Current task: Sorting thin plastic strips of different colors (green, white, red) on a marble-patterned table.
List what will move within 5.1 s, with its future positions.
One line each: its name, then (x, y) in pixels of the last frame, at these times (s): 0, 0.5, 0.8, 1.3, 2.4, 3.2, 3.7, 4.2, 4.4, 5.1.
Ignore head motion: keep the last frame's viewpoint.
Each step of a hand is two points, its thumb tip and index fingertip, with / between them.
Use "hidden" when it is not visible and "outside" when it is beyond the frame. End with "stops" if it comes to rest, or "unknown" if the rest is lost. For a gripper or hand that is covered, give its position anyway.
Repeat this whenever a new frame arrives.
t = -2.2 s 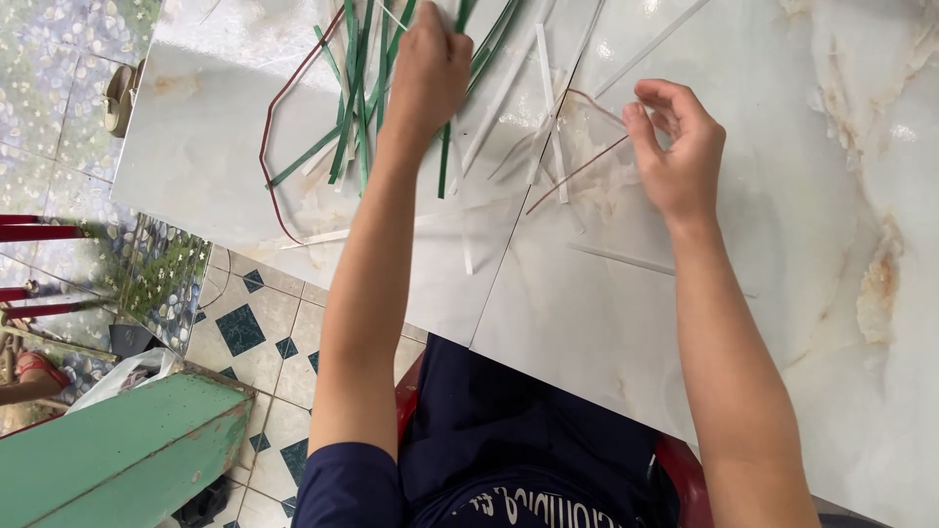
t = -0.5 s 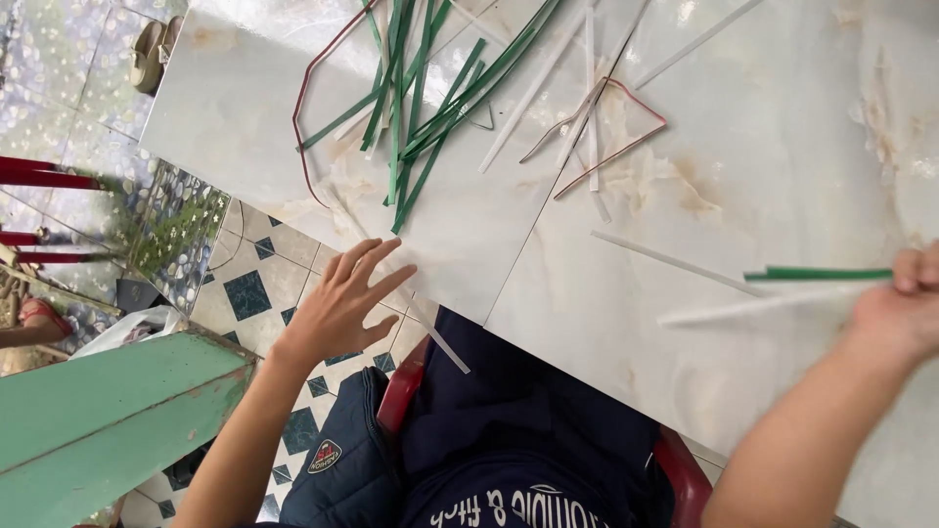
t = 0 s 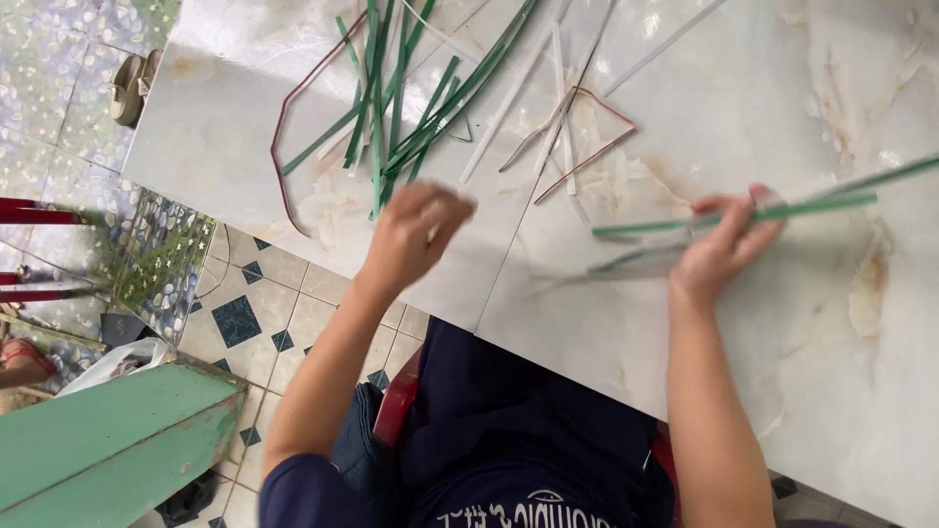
bunch of green and white plastic strips: (741, 220) (860, 210) (807, 233) (717, 158) (688, 175) (677, 179) (681, 176) stops
thin translucent white plastic strip: (636, 252) (613, 244) (549, 156) hidden hidden hidden hidden hidden hidden hidden
left hand: (467, 206)/(467, 207) (615, 243)/(634, 229) (551, 196)/(591, 176) (714, 148)/(683, 111) (704, 156)/(702, 149) (680, 129)/(679, 153) (689, 131)/(689, 148) (698, 139)/(684, 154) (694, 120)/(690, 151) (705, 125)/(687, 141)
right hand: (747, 199)/(749, 192) (913, 164)/(886, 157) (793, 217)/(783, 207) (709, 154)/(707, 132) (710, 156)/(697, 161) (691, 184)/(686, 159) (694, 168)/(689, 154) (699, 162)/(693, 157) (704, 159)/(700, 149) (702, 153)/(704, 141)

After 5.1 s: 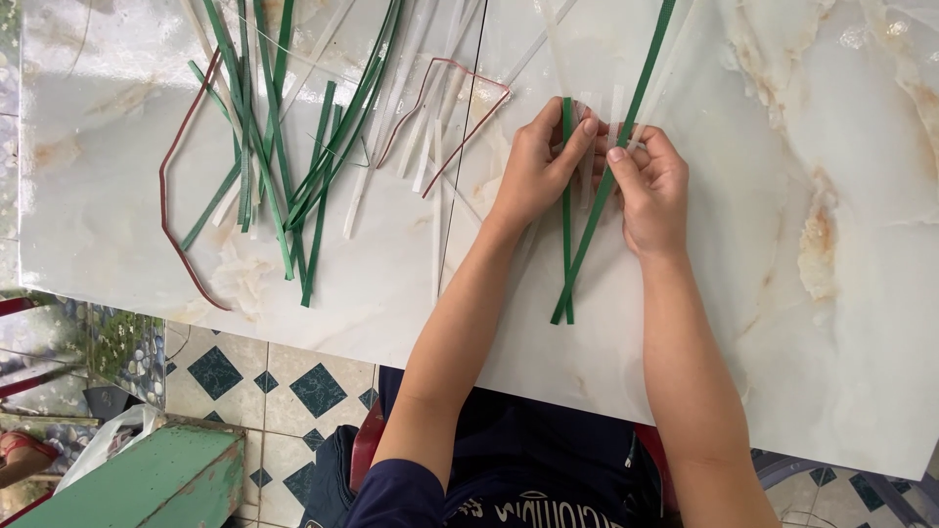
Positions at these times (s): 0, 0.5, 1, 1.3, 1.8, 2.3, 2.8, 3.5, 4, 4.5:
left hand: (600, 119)/(588, 136) (593, 127)/(581, 143) (607, 135)/(595, 133) (599, 129)/(586, 140) (602, 128)/(585, 148) (597, 126)/(554, 152) (598, 128)/(558, 154) (593, 123)/(573, 154) (595, 127)/(571, 158) (596, 127)/(571, 163)
right hand: (609, 144)/(609, 129) (618, 146)/(620, 121) (613, 151)/(624, 120) (616, 146)/(606, 118) (606, 156)/(618, 114) stops

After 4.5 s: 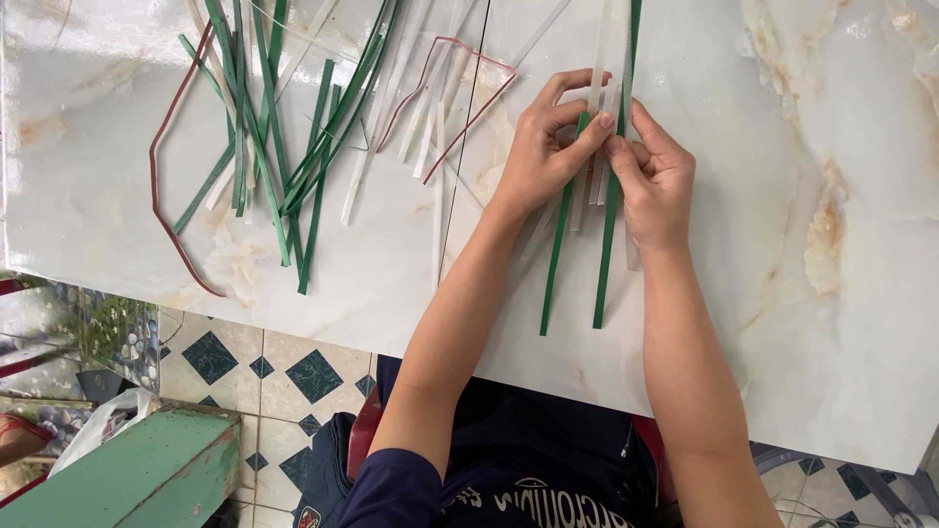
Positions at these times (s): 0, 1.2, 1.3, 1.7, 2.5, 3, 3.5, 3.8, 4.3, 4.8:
left hand: (609, 115)/(581, 153) (615, 119)/(604, 140) (616, 118)/(606, 139) (617, 119)/(611, 140) (617, 119)/(594, 142) (618, 120)/(597, 141) (616, 119)/(590, 141) (619, 121)/(589, 142) (610, 116)/(576, 147) (612, 116)/(589, 150)
right hand: (613, 143)/(629, 99) (629, 131)/(608, 109) (631, 129)/(606, 109) (632, 136)/(629, 103) (639, 133)/(629, 101) (641, 132)/(624, 99) (642, 133)/(628, 101) (641, 131)/(624, 98) (625, 134)/(618, 109) (626, 136)/(619, 109)

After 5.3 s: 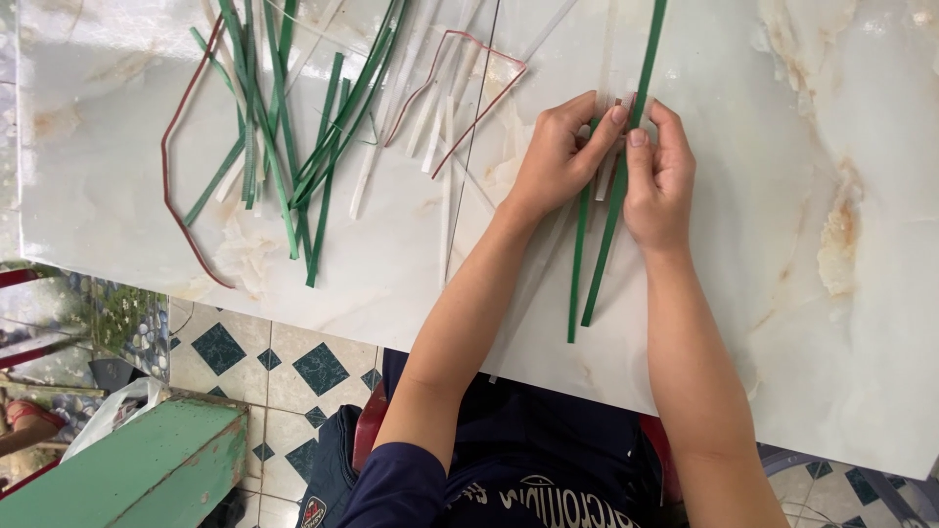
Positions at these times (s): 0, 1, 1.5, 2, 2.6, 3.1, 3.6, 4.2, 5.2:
bunch of green and white plastic strips: (609, 170) (610, 172) (603, 173) (646, 166) (636, 157) (636, 143) (625, 144) (618, 139) (615, 139)
left hand: (622, 110)/(604, 143) (619, 107)/(613, 135) (622, 107)/(618, 122) (636, 164)/(644, 146) (626, 128)/(633, 95) (636, 133)/(633, 108) (628, 124)/(622, 78) (624, 117)/(618, 65) (626, 118)/(621, 78)
right hand: (639, 131)/(634, 105) (624, 145)/(633, 103) (610, 149)/(634, 86) (685, 127)/(730, 86) (659, 130)/(702, 78) (641, 121)/(654, 109) (646, 118)/(646, 117) (650, 115)/(635, 110) (646, 115)/(637, 106)

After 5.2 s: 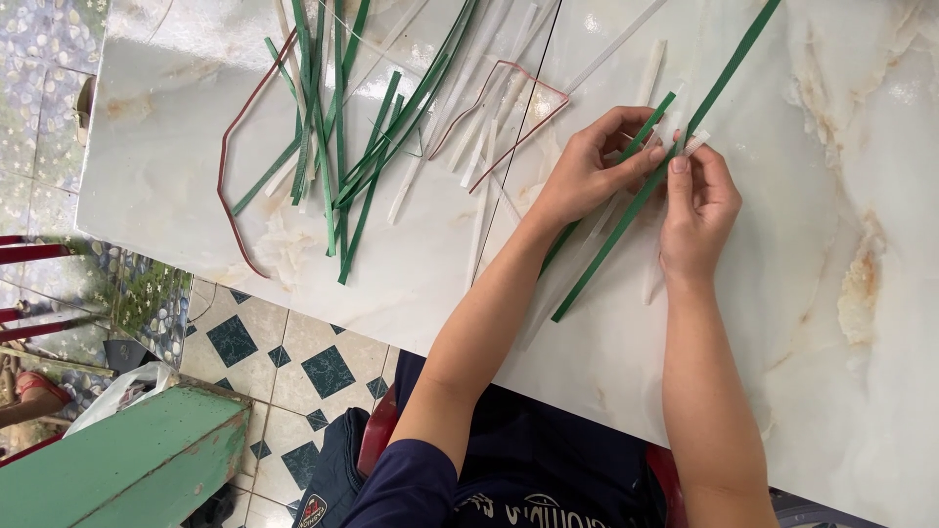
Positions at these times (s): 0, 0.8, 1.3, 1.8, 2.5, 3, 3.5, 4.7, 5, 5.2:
bunch of green and white plastic strips: (648, 173) (642, 170) (636, 167) (634, 163) (635, 162) (634, 165) (631, 165) (628, 172) (636, 170) (636, 170)
left hand: (661, 154)/(658, 118) (650, 152)/(652, 100) (659, 153)/(650, 97) (660, 153)/(650, 93) (658, 155)/(651, 99) (655, 167)/(646, 103) (655, 169)/(651, 104) (649, 171)/(644, 104) (655, 168)/(652, 102) (652, 161)/(651, 101)
right hand: (681, 154)/(672, 145) (681, 162)/(694, 127) (685, 161)/(702, 133) (678, 164)/(695, 128) (680, 164)/(688, 134) (677, 162)/(697, 135) (674, 163)/(694, 137) (669, 164)/(688, 140) (673, 163)/(696, 136) (674, 163)/(707, 135)

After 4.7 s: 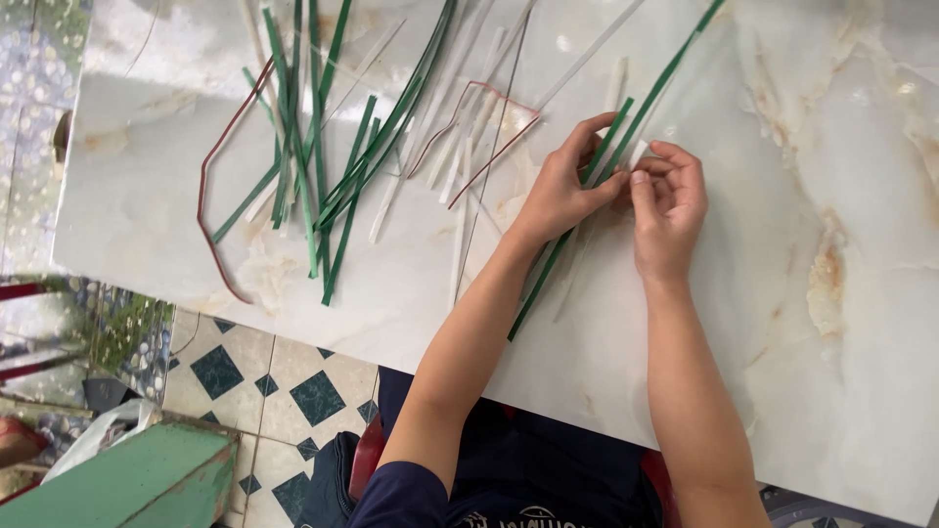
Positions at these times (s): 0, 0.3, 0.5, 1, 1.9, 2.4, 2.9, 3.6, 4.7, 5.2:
bunch of green and white plastic strips: (602, 176) (609, 175) (609, 174) (604, 173) (612, 184) (600, 191) (610, 188) (625, 173) (610, 211) (610, 211)
left hand: (622, 174)/(613, 111) (627, 171)/(620, 109) (624, 165)/(619, 108) (616, 156)/(612, 104) (609, 178)/(618, 100) (605, 174)/(617, 115) (609, 184)/(604, 129) (619, 187)/(617, 139) (583, 262)/(592, 221) (539, 313)/(538, 283)
right hand: (640, 167)/(656, 143) (643, 166)/(663, 139) (645, 166)/(674, 138) (637, 167)/(678, 137) (664, 167)/(667, 154) (683, 172)/(686, 144) (649, 213)/(656, 195) (649, 203)/(657, 181) (648, 238)/(657, 210) (653, 267)/(654, 239)

